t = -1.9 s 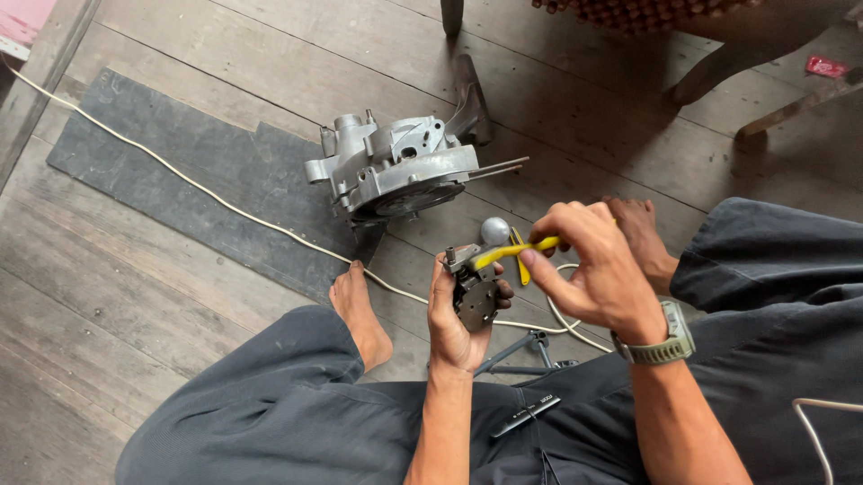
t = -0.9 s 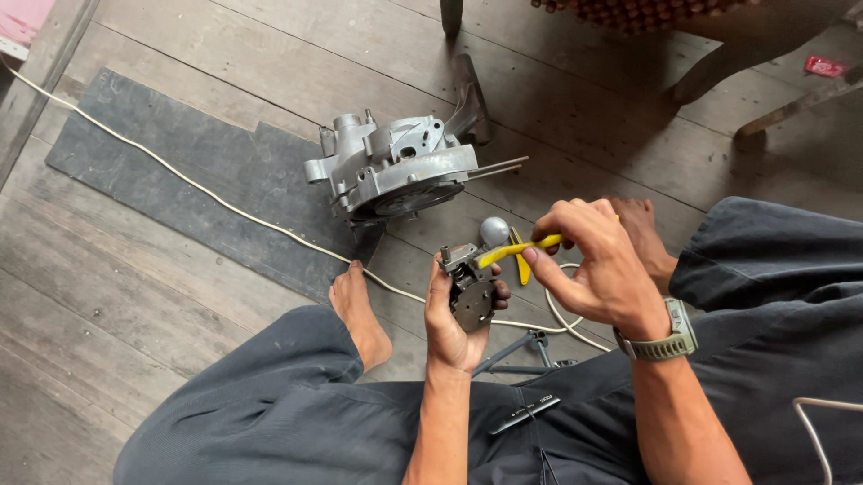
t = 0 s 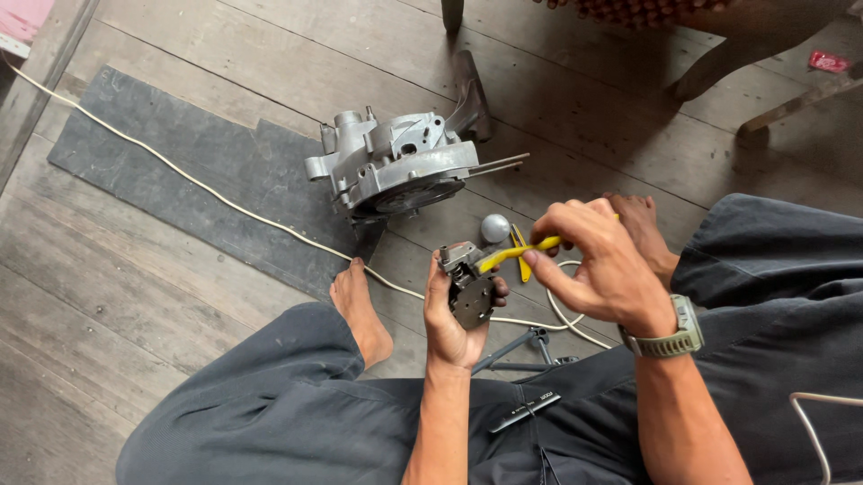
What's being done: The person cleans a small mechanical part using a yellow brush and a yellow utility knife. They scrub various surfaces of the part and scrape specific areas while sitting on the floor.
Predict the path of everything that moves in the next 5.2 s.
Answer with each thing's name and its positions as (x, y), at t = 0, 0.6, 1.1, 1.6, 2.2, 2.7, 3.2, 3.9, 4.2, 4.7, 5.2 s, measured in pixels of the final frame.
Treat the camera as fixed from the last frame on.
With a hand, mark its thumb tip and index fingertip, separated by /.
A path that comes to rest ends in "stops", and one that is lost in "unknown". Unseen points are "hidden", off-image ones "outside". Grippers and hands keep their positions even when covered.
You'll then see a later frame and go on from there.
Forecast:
yellow wire brush: (545, 245) (554, 244) (539, 252) (557, 242) (533, 255) (552, 238) (523, 265) (530, 263) (514, 284) (566, 249) (523, 272)
right hand: (528, 254)/(531, 249) (540, 254)/(544, 248) (527, 262)/(534, 258) (541, 253)/(551, 247) (522, 263)/(528, 258) (538, 249)/(546, 247) (514, 272)/(521, 271) (513, 281)/(512, 264) (499, 285)/(484, 284) (550, 266)/(536, 254) (508, 278)/(493, 284)

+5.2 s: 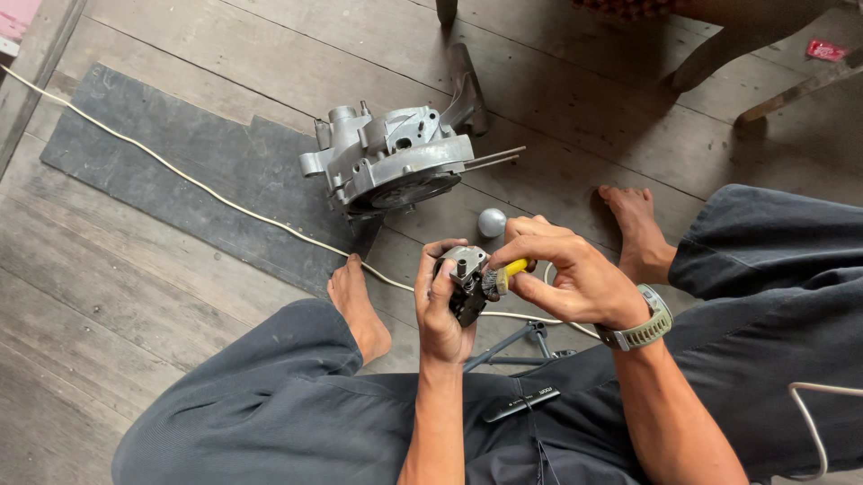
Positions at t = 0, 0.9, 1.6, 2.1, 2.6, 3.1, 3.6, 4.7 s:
yellow wire brush: (519, 267) (533, 244) (543, 245) (550, 242) (543, 248) (540, 230) (530, 226) (543, 241)
left hand: (447, 262)/(460, 245) (436, 260)/(458, 243) (437, 259)/(453, 242) (443, 260)/(456, 245) (426, 266)/(461, 243) (410, 259)/(453, 235) (401, 254)/(459, 239) (401, 248)/(462, 238)
right hand: (504, 273)/(489, 279) (529, 250)/(533, 241) (514, 261)/(532, 257) (520, 258)/(536, 255) (511, 264)/(523, 260) (527, 236)/(532, 227) (533, 230)/(521, 212) (517, 256)/(521, 257)

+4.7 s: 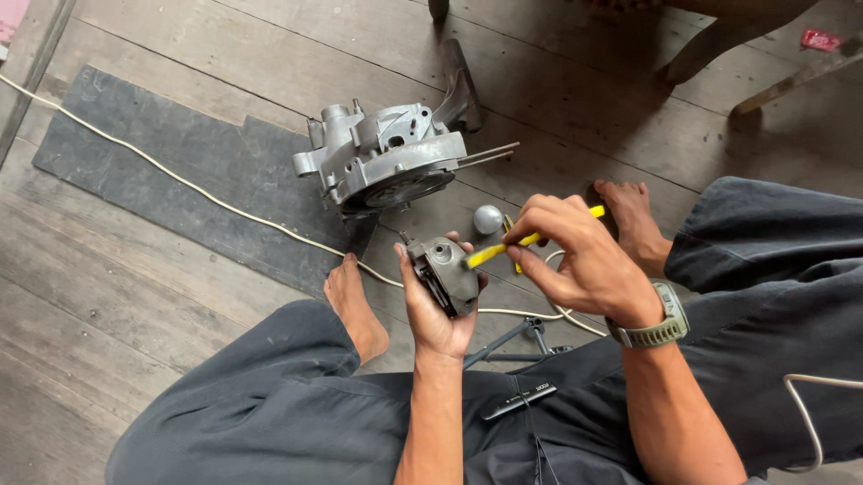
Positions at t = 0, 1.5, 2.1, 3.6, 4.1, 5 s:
yellow wire brush: (534, 237) (524, 252) (537, 238) (530, 247) (524, 254) (535, 250)
left hand: (394, 246)/(455, 234) (392, 248)/(451, 235) (402, 251)/(449, 232) (405, 253)/(456, 256) (408, 254)/(460, 252) (425, 263)/(467, 256)
right hand: (508, 252)/(513, 253) (498, 272)/(507, 274) (509, 256)/(520, 261) (504, 263)/(515, 270) (499, 268)/(508, 275) (509, 262)/(518, 269)

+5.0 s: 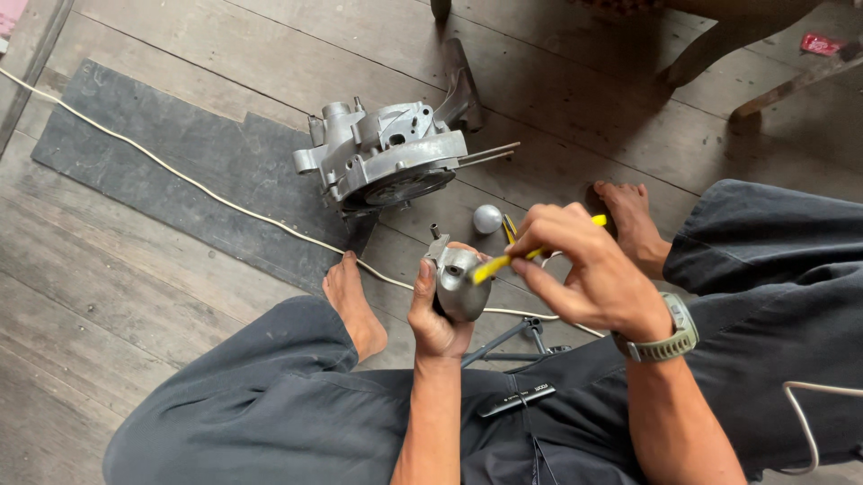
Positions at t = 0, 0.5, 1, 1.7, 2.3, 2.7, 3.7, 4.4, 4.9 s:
yellow wire brush: (537, 249) (522, 264) (540, 241) (534, 245) (513, 267) (526, 253) (522, 259) (523, 254) (510, 267)
left hand: (426, 261)/(468, 254) (419, 257)/(471, 254) (412, 256)/(462, 253) (406, 252)/(454, 250) (406, 248)/(454, 251) (408, 249)/(449, 250) (408, 247)/(452, 251) (405, 244)/(449, 245) (405, 244)/(453, 241)
right hand: (511, 261)/(520, 267) (499, 275)/(507, 282) (516, 251)/(524, 260) (509, 257)/(517, 263) (488, 281)/(499, 289) (499, 271)/(511, 276) (497, 277)/(508, 282) (495, 274)/(506, 280) (486, 284)/(499, 290)

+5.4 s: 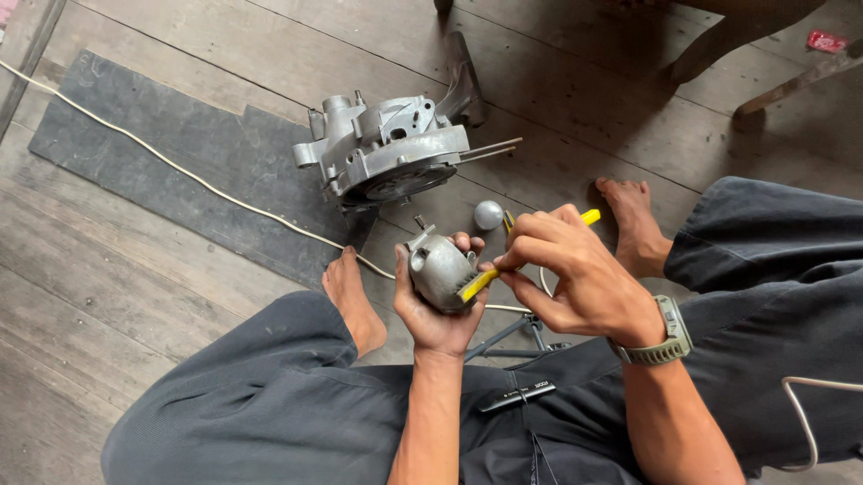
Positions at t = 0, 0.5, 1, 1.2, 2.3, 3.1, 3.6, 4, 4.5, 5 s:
small gray metal mechanical part: (440, 271) (436, 272) (436, 281) (431, 280) (439, 273) (451, 252) (447, 255) stops
yellow wire brush: (529, 255) (514, 270) (522, 260) (518, 271) (500, 239) (529, 238) (535, 226) (547, 220) (536, 226) (540, 229)
left hand: (396, 244)/(448, 245) (391, 245)/(446, 244) (389, 254)/(438, 241) (383, 256)/(435, 249) (396, 267)/(423, 208) (414, 250)/(432, 212) (413, 256)/(425, 211) (412, 259)/(425, 215) (414, 262)/(424, 218) (421, 268)/(427, 223)
right hand: (504, 275)/(515, 282) (492, 292)/(500, 300) (512, 260)/(517, 264) (508, 272)/(515, 274) (492, 241)/(482, 241) (513, 239)/(508, 231) (506, 234)/(510, 229) (516, 228)/(519, 224) (508, 233)/(513, 234) (512, 240)/(515, 240)

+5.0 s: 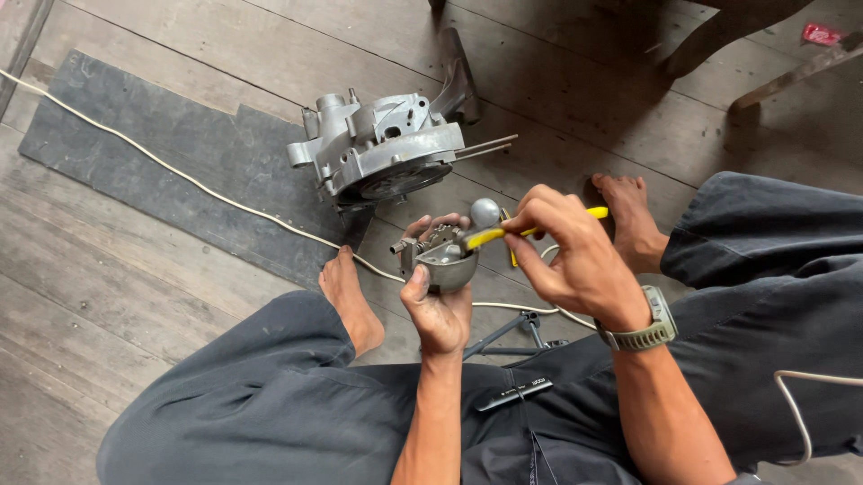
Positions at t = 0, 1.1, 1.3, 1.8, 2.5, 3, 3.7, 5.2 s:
yellow wire brush: (537, 228) (516, 236) (532, 227) (512, 239) (504, 239) (519, 236) (519, 235) (530, 227)
left hand: (417, 268)/(423, 222) (431, 280)/(425, 215) (426, 280)/(419, 212) (431, 280)/(433, 211) (424, 277)/(429, 212) (415, 279)/(426, 213) stops
right hand: (509, 239)/(512, 239) (491, 245)/(496, 246) (504, 242)/(508, 240) (486, 248)/(488, 248) (502, 248)/(491, 250) (520, 239)/(516, 244) stops

